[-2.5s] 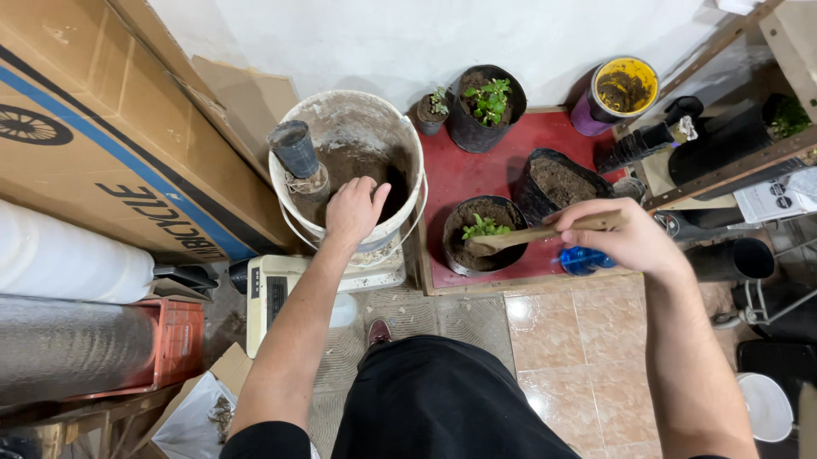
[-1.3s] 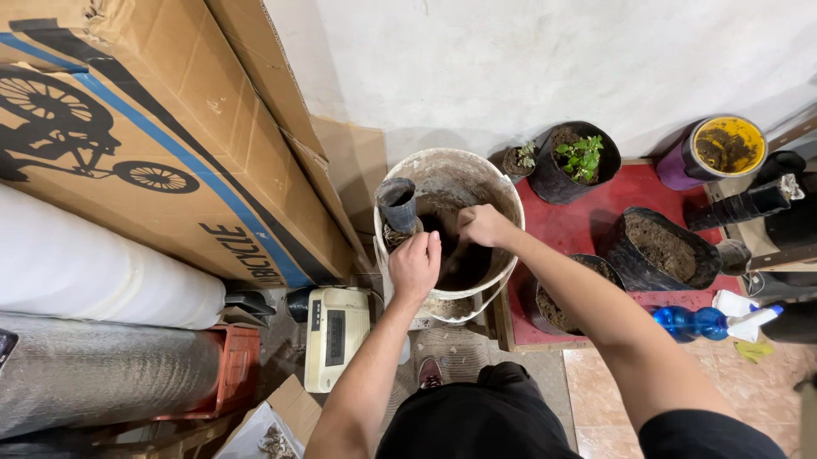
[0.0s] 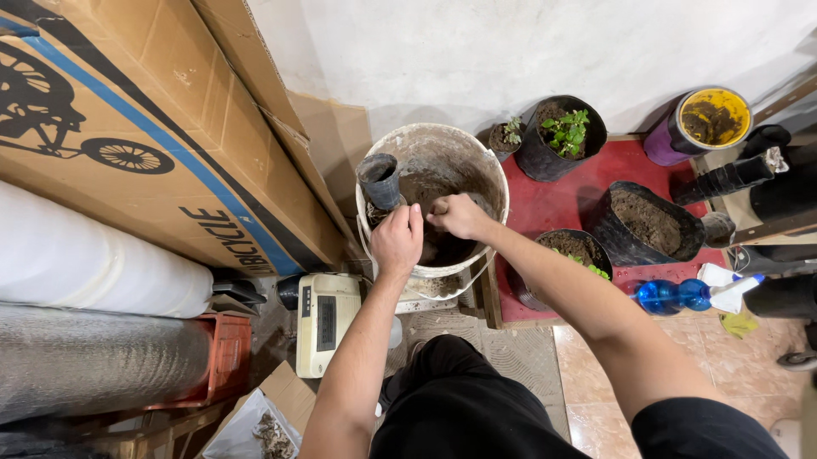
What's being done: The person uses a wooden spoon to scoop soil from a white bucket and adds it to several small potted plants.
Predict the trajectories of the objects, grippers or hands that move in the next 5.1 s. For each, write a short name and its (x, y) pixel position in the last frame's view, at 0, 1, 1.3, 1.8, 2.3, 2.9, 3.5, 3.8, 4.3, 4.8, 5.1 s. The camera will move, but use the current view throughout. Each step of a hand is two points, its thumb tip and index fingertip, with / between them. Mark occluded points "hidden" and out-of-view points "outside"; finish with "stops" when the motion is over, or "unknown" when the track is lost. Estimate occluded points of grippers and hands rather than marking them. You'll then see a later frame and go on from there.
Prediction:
wooden spoon: (434, 223) (506, 222) (519, 222) (512, 228) (506, 232) (500, 235) (543, 222) (542, 224) (508, 231) (515, 226) (570, 223)
left hand: (417, 205)/(411, 224) (412, 205)/(413, 213) (419, 206)/(415, 214) (423, 206)/(418, 209) (428, 208)/(417, 210) (435, 212)/(417, 208) (428, 207)/(417, 209) (432, 209)/(420, 208) (466, 240)/(449, 202) (464, 229)/(437, 193) (460, 227)/(434, 194)
right hand: (426, 217)/(432, 218) (535, 206)/(527, 205) (558, 211)/(548, 210) (554, 222)/(543, 220) (542, 226)/(532, 223) (535, 228)/(524, 226) (587, 221)/(577, 217) (585, 223)/(574, 221) (539, 225)/(529, 223) (557, 222)/(547, 221) (618, 225)/(607, 221)

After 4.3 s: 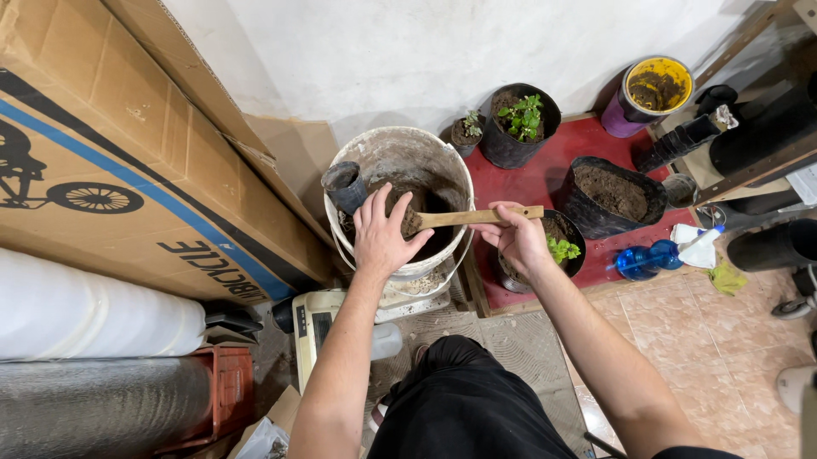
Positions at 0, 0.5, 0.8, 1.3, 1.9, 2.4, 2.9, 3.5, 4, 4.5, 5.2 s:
wooden spoon: (472, 217) (478, 211) (529, 200) (604, 221) (614, 243) (597, 231) (558, 217) (551, 256) (537, 227) (548, 214) (542, 218)
left hand: (432, 230)/(410, 195) (427, 220)/(397, 189) (424, 218)/(394, 191) (419, 216)/(394, 197) (415, 221)/(401, 222) stops
right hand: (500, 206)/(491, 206) (516, 200)/(507, 201) (573, 195)/(563, 193) (650, 221)/(638, 217) (651, 240)/(641, 237) (624, 222)/(620, 222) (571, 204)/(573, 204) (554, 247)/(555, 243) (539, 216)/(544, 215) (547, 193)/(565, 202) (544, 199)/(556, 207)

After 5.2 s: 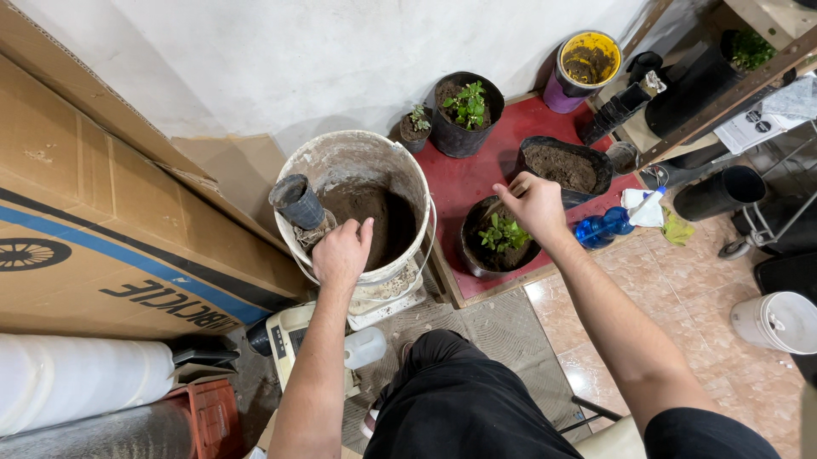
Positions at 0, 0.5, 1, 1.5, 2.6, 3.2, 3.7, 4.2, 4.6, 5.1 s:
wooden spoon: (498, 205) (497, 210) (497, 212) (499, 210) (497, 216) (498, 210) (535, 187) (432, 223) (404, 211) (366, 205)
left hand: (370, 223)/(358, 236) (370, 223)/(358, 236) (371, 223)/(357, 236) (371, 223)/(358, 236) (370, 222)/(358, 235) (370, 222)/(358, 235) (370, 224)/(357, 234) (356, 218)/(349, 220) (345, 216)/(341, 215) (338, 215)/(331, 210)
right hand: (497, 187)/(510, 193) (495, 188)/(511, 194) (496, 188)/(507, 195) (495, 194)/(508, 198) (497, 197)/(507, 199) (503, 194)/(510, 197) (545, 170)/(545, 170) (446, 220)/(445, 216) (409, 215)/(406, 211) (359, 206)/(360, 202)

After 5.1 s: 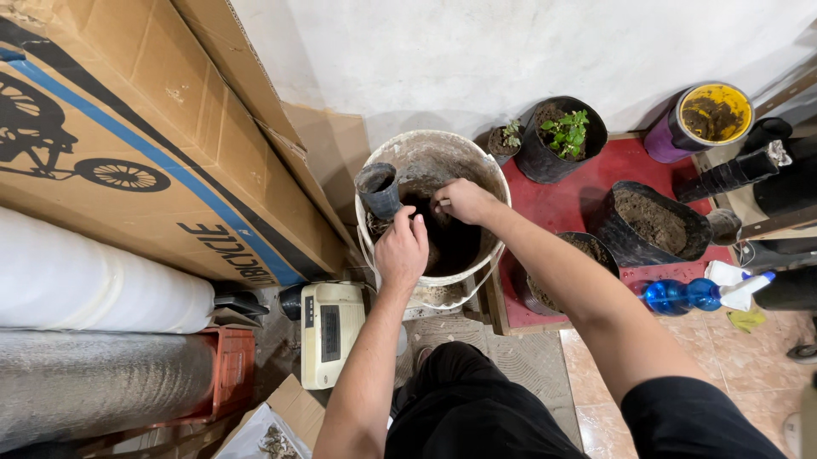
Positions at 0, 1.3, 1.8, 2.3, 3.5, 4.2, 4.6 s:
wooden spoon: (440, 210) (439, 201) (434, 217) (444, 206) (446, 227) (434, 211) (441, 237)
right hand: (434, 210)/(435, 206) (428, 198)/(431, 196) (422, 215)/(430, 219) (439, 172)/(442, 180) (439, 208)/(442, 213) (428, 211)/(432, 211) (439, 231)/(438, 229)

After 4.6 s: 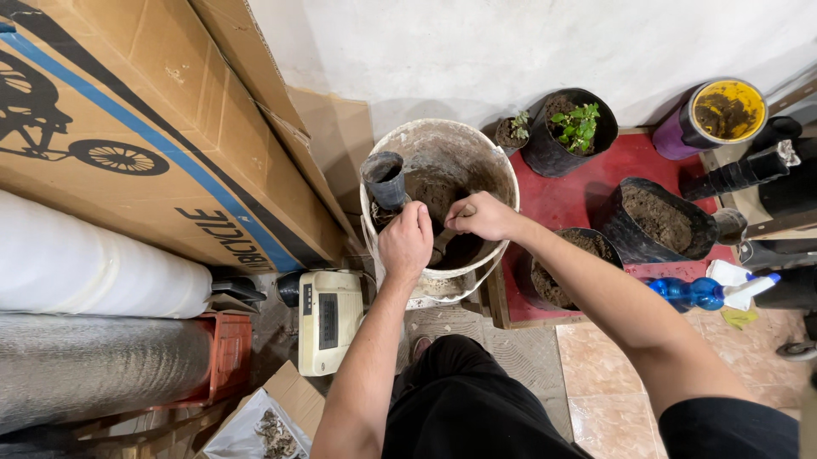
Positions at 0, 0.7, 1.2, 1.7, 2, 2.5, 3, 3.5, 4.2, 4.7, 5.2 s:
wooden spoon: (449, 231) (494, 227) (515, 223) (520, 225) (519, 225) (521, 224) (522, 229) (520, 232) (520, 232) (553, 225) (663, 257)
left hand: (423, 207)/(422, 211) (426, 208)/(421, 201) (466, 231)/(445, 195) (474, 236)/(452, 195) (473, 237)/(454, 195) (473, 233)/(446, 193) (476, 238)/(454, 198) (477, 237)/(452, 199) (477, 240)/(453, 196) (460, 221)/(432, 190) (452, 220)/(433, 211)
right hand: (448, 224)/(447, 223) (515, 208)/(506, 211) (552, 215)/(538, 214) (559, 219)/(546, 216) (554, 218)/(541, 216) (562, 220)/(549, 217) (560, 225)/(547, 222) (557, 230)/(546, 226) (558, 232)/(546, 228) (599, 229)/(588, 225) (723, 274)/(708, 266)

